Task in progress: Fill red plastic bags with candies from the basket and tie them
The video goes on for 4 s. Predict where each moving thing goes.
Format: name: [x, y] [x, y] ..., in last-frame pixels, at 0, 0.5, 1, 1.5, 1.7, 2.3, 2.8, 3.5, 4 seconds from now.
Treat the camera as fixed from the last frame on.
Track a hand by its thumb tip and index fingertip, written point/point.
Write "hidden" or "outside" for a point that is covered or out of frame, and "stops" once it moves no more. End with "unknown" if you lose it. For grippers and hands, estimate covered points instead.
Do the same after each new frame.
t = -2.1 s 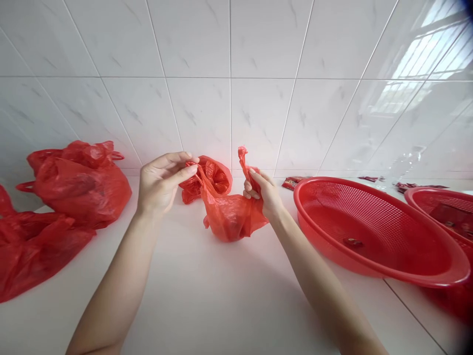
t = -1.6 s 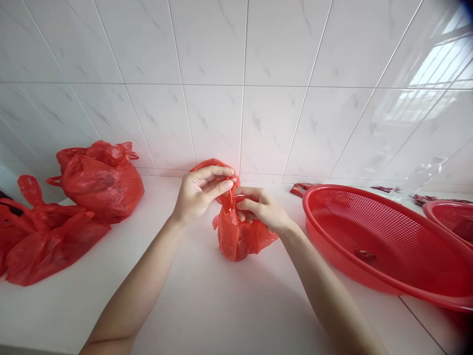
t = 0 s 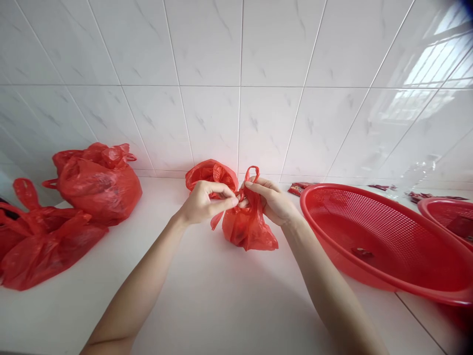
red plastic bag: [248, 225] [241, 226] [237, 226] [238, 227] [238, 226] [239, 224] [247, 237] [231, 237] [237, 240]
left hand: [238, 201]/[240, 203] [244, 204]/[249, 185] [239, 193]/[244, 189] [237, 185]/[239, 191] [233, 186]/[232, 193] [226, 182]/[225, 189] [250, 195]/[253, 191] [228, 177]/[227, 179] [231, 179]/[229, 181]
right hand: [246, 183]/[244, 189] [248, 182]/[253, 193] [246, 186]/[250, 195] [244, 200]/[244, 205] [249, 211]/[250, 215] [258, 214]/[259, 221] [242, 185]/[246, 193] [222, 221]/[222, 217] [224, 224]/[227, 223]

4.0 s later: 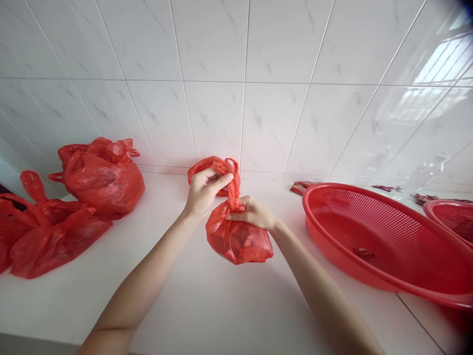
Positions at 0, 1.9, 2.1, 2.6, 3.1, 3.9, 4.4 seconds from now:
red plastic bag: [239, 236] [61, 233] stops
red plastic bag: hidden hidden hidden [205, 169] [237, 172] [222, 180] [232, 185]
left hand: [234, 175]/[232, 177] [94, 172]/[65, 162] [190, 172]/[190, 173] [204, 158]/[202, 154] [226, 183]/[233, 159] [207, 168]/[207, 154] [226, 176]/[217, 160]
right hand: [226, 220]/[229, 219] [307, 288]/[280, 237] [286, 269]/[266, 228] [271, 244]/[259, 215] [234, 197]/[248, 159] [277, 183]/[277, 175] [251, 193]/[246, 182]

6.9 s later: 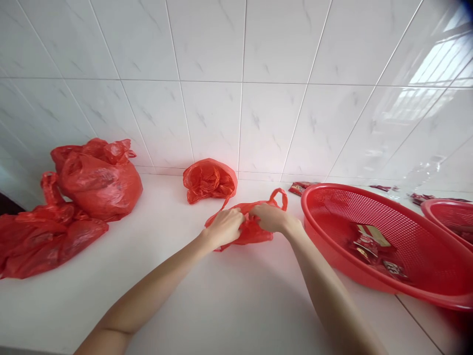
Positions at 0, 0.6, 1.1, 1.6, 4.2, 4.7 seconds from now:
handful of red wrapped candies: [368, 248] [368, 248] [368, 248] [368, 248] [335, 210] [341, 212]
left hand: [234, 227]/[239, 233] [210, 239]/[217, 239] [234, 233]/[229, 240] [220, 236]/[219, 238] outside outside
right hand: [264, 223]/[255, 228] [266, 241]/[263, 231] [258, 225]/[250, 223] [271, 230]/[264, 227] [329, 216]/[332, 209] unknown

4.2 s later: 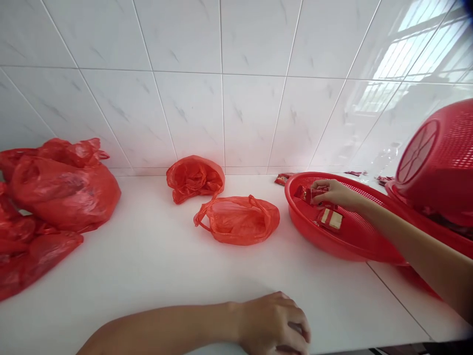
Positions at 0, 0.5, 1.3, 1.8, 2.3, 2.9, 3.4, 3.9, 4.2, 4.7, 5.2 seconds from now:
red plastic bag: [241, 220] [241, 220] [241, 220] [241, 220] [237, 227] [240, 230] [240, 228] [243, 227] [250, 227] [246, 225] [234, 220]
handful of red wrapped candies: [316, 196] [321, 197] [330, 199] [265, 201] [234, 232] [238, 236] [240, 231] [240, 231] [240, 231] [234, 226] [232, 222]
left hand: outside outside outside [257, 274]/[259, 247] [264, 285]/[260, 274] [265, 281]/[265, 260] [261, 278]/[263, 252] [267, 278]/[271, 250] [232, 221]/[226, 230] [207, 228]/[211, 220] [213, 190]/[213, 171]

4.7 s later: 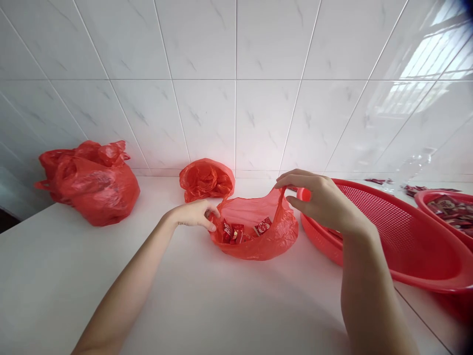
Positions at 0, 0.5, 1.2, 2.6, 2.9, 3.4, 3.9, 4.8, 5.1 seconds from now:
red plastic bag: [255, 230] [238, 225] [227, 231] [228, 238] [230, 237] [236, 239] [239, 243] [234, 242] [234, 243]
left hand: [216, 230]/[220, 222] [223, 194]/[223, 174] [231, 183]/[231, 178] [230, 188]/[231, 172] [232, 197]/[232, 190] [243, 209]/[246, 203] [251, 208]/[254, 196] [231, 192]/[234, 187] [231, 197]/[233, 189]
right hand: [290, 196]/[275, 190] [278, 176]/[272, 172] [229, 208]/[225, 202] [224, 201]/[239, 217] [235, 186]/[239, 207] [238, 194]/[237, 204] [241, 197]/[235, 203] [246, 199]/[239, 198] [247, 200]/[240, 200]

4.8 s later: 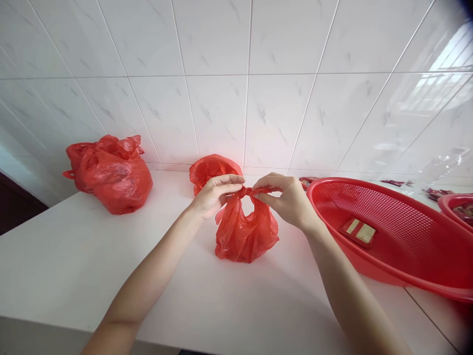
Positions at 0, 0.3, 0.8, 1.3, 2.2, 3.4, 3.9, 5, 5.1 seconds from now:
red plastic bag: [246, 232] [246, 233] [240, 230] [237, 221] [264, 240] hidden [51, 228] stops
left hand: [242, 186]/[245, 182] [242, 191]/[243, 184] [223, 183]/[220, 180] [217, 183]/[213, 182] [270, 225]/[264, 224] unknown
right hand: [257, 194]/[250, 192] [257, 194]/[250, 194] [264, 220]/[283, 237] [270, 234]/[283, 249] [256, 188]/[255, 193] [303, 170]/[297, 170] [280, 186]/[275, 189] [261, 180]/[263, 185] [265, 179]/[266, 184]

